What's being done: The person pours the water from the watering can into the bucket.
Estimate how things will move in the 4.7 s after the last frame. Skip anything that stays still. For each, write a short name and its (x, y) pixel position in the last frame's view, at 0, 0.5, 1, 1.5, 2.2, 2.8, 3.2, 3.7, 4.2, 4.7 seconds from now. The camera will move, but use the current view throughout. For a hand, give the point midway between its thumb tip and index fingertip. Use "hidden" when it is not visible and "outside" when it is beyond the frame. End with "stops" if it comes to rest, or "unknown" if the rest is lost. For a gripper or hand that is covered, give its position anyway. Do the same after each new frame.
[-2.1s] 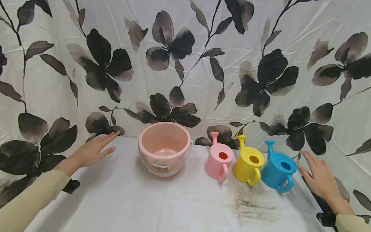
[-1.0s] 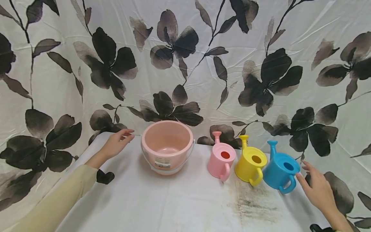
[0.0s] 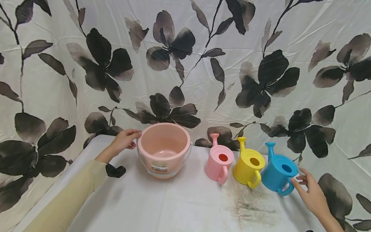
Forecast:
right hand: (289, 172) (289, 172) (285, 177) (280, 178) (284, 177) (284, 179) (285, 180) (290, 180) (292, 179) (298, 176)

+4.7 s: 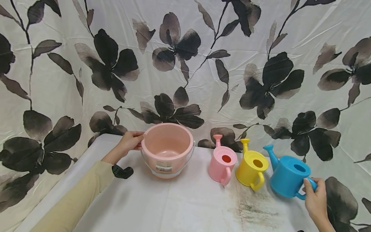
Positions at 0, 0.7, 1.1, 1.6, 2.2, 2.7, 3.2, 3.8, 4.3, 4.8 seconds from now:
blue watering can: (289, 176) (292, 172) (286, 168) (284, 164) (262, 160) (238, 155) (224, 152) (218, 149) (217, 148) (212, 147)
right hand: (302, 179) (306, 174) (299, 170) (296, 164) (275, 158) (251, 151) (236, 145) (229, 141) (226, 139) (220, 138)

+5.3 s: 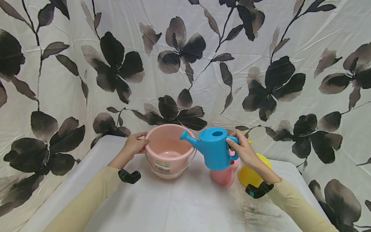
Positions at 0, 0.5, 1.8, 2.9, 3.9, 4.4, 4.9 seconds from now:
blue watering can: (215, 148) (215, 147) (215, 144) (214, 142) stops
right hand: (222, 139) (222, 138) (220, 133) (217, 128) (215, 127) stops

